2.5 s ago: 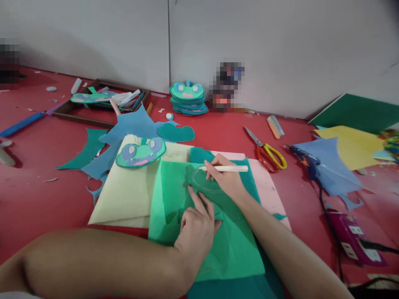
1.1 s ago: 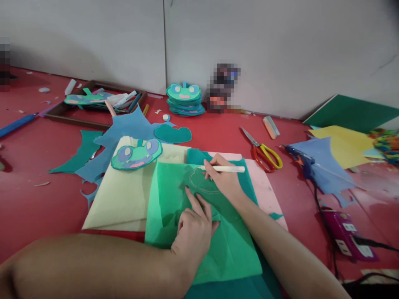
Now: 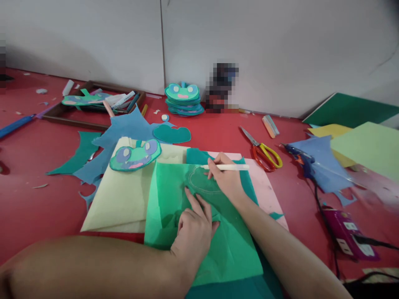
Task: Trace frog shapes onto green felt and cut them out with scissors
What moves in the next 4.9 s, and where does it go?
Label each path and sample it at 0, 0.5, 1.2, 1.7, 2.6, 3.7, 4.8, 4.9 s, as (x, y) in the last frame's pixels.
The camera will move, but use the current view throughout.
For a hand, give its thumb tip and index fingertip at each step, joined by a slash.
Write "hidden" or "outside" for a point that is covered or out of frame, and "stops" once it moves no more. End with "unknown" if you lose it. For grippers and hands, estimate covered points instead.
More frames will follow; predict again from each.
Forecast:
white marking pen: (225, 167) (225, 166) (221, 168) (223, 168) (233, 162) (229, 164) (232, 162) (232, 162)
right hand: (209, 160)/(214, 169) (209, 160)/(215, 168) (205, 161)/(211, 171) (208, 161)/(214, 169) (218, 153)/(222, 164) (212, 160)/(220, 169) stops

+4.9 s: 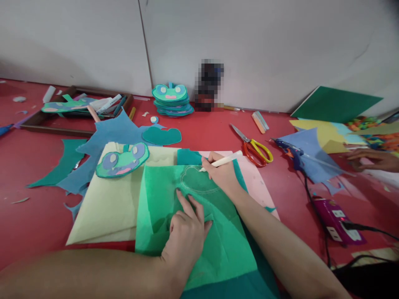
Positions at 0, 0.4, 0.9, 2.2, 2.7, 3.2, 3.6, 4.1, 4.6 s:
white marking pen: (222, 161) (219, 162) (220, 162) (227, 161) (224, 162) (226, 160) (226, 161) (231, 159) (230, 159)
right hand: (203, 158)/(212, 169) (203, 159)/(212, 169) (206, 159)/(215, 168) (209, 158)/(218, 168) (207, 159)/(216, 169) (210, 159)/(218, 167) (212, 159)/(221, 166) (215, 158)/(223, 166) (217, 156)/(224, 165)

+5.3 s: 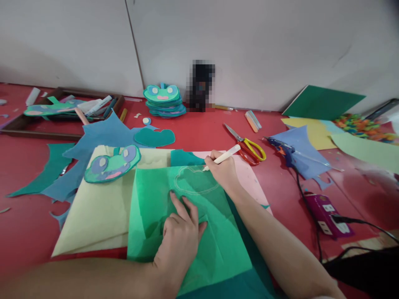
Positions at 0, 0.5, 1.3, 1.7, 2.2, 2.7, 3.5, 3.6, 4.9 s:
white marking pen: (222, 158) (241, 155) (239, 153) (228, 155) (222, 156) (220, 156) (223, 155) (225, 154) (231, 152)
right hand: (208, 158)/(215, 166) (225, 146)/(227, 158) (236, 139)/(220, 151) (206, 151)/(217, 164) (205, 157)/(214, 165) (205, 157)/(214, 165) (208, 155)/(215, 165) (209, 155)/(216, 164) (216, 153)/(222, 162)

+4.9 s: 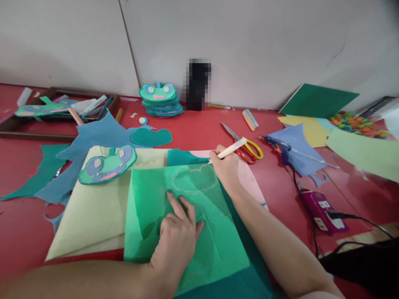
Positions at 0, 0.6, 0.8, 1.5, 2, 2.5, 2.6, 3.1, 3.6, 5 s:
white marking pen: (228, 151) (215, 160) (196, 144) (189, 133) stops
light green felt sheet: (180, 221) (180, 221) (180, 221) (180, 221) (180, 221) (180, 221) (180, 221) (190, 219) (188, 214) (177, 196)
red and yellow scissors: (241, 142) (241, 142) (241, 142) (239, 143) (247, 140) (228, 179) (226, 180) (221, 180) (232, 182) hidden
left hand: (195, 219)/(182, 199) (195, 219)/(183, 200) (195, 220)/(183, 200) (193, 217)/(183, 198) (187, 234)/(191, 210) (158, 242)/(163, 222) (121, 244)/(121, 224) (142, 257)/(141, 223) (136, 213)/(155, 176) (138, 181)/(137, 172)
right hand: (213, 152)/(219, 161) (203, 149)/(200, 144) (204, 139)/(202, 136) (247, 150)/(247, 143) (248, 149)/(253, 138) (215, 186)/(219, 170) (215, 188)/(218, 171) (213, 185)/(216, 168) (219, 185)/(223, 169) unknown

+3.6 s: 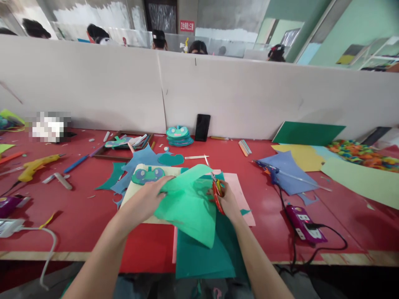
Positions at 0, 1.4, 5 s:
light green felt sheet: (190, 202) (185, 196) hidden
red and yellow scissors: (215, 185) hidden (215, 203)
left hand: (165, 193)/(174, 178) (165, 182)/(164, 178) unknown

